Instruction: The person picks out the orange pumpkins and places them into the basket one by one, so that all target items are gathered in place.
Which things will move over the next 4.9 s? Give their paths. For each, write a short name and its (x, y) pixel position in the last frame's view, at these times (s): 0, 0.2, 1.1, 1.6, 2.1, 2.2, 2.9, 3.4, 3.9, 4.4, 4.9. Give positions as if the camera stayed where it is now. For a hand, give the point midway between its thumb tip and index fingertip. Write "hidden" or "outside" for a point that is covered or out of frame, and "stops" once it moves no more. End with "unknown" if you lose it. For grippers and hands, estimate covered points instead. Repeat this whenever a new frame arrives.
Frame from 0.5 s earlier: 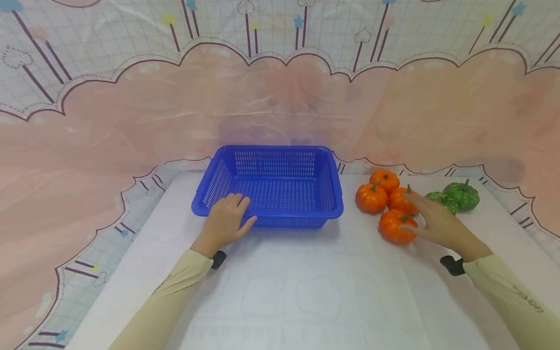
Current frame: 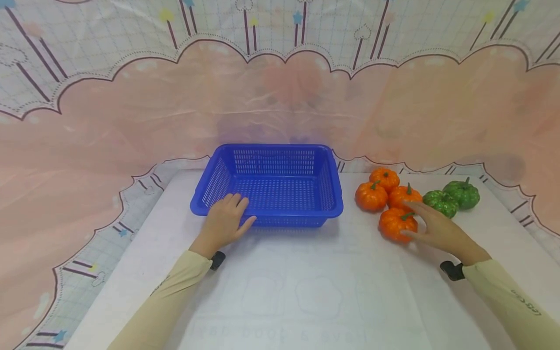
orange pumpkin: (397, 226) (397, 226) (397, 226) (395, 228) (397, 227) (398, 227) (396, 227) (398, 221) (402, 207) (391, 187) (360, 164)
left hand: (244, 211) (244, 212) (245, 212) (244, 212) (245, 211) (245, 211) (244, 210) (240, 210) (222, 206) stops
right hand: (396, 220) (395, 220) (394, 226) (396, 227) (399, 225) (400, 224) (399, 223) (402, 218) (404, 205) (394, 186) (363, 160)

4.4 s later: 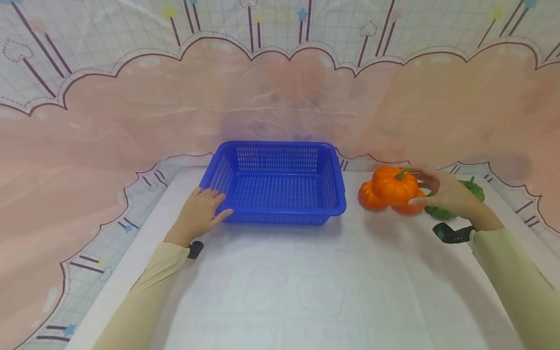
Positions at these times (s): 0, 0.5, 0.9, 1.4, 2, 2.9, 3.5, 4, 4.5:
orange pumpkin: (395, 187) (363, 163) (338, 151) (307, 146) (278, 158) (261, 176) (259, 188) (261, 194) (264, 199)
right hand: (398, 185) (367, 159) (340, 146) (308, 143) (277, 155) (259, 173) (257, 184) (259, 190) (262, 196)

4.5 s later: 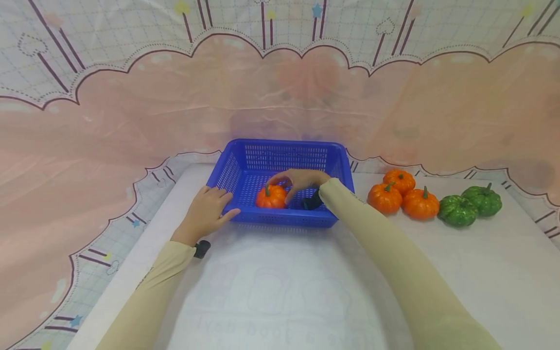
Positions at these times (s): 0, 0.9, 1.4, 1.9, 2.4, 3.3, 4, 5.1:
left hand: (231, 204) (230, 205) (231, 204) (230, 205) (230, 204) (230, 205) (230, 205) (216, 186)
right hand: (270, 196) (272, 197) (271, 196) (272, 196) (272, 195) (272, 192) (271, 178) (280, 169)

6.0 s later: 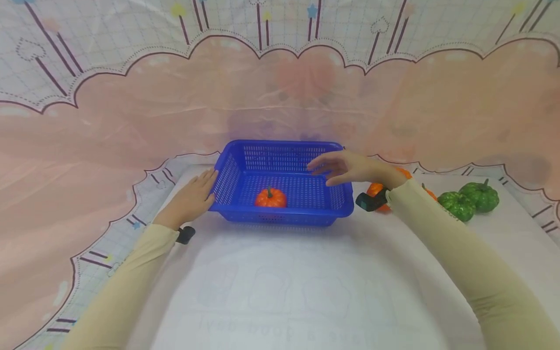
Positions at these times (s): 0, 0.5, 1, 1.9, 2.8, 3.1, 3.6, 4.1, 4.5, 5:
left hand: (209, 182) (219, 184) (225, 185) unknown
right hand: (310, 176) (331, 178) (350, 178) (364, 182) (401, 189) (407, 191) (401, 196) (394, 191) (389, 191) (388, 191)

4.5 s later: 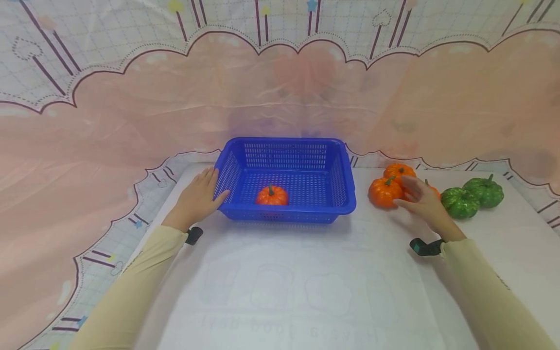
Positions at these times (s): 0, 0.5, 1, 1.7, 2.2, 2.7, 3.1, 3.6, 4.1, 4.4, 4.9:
right hand: (391, 188) (390, 188) (390, 189) (383, 192) (381, 194) stops

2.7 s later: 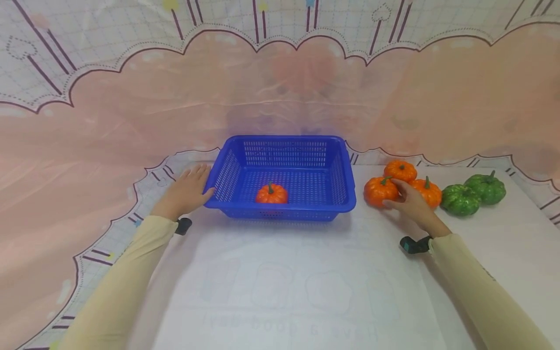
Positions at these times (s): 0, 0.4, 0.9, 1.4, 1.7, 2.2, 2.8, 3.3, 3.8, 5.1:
orange pumpkin: (382, 193) (381, 192) (381, 192) (381, 192) (380, 193) (380, 193) (379, 195) (380, 195) (383, 191) (390, 162)
right hand: (380, 189) (379, 189) (379, 190) (379, 191) (378, 192) (377, 192) (378, 192) (379, 192) (385, 189) (392, 159)

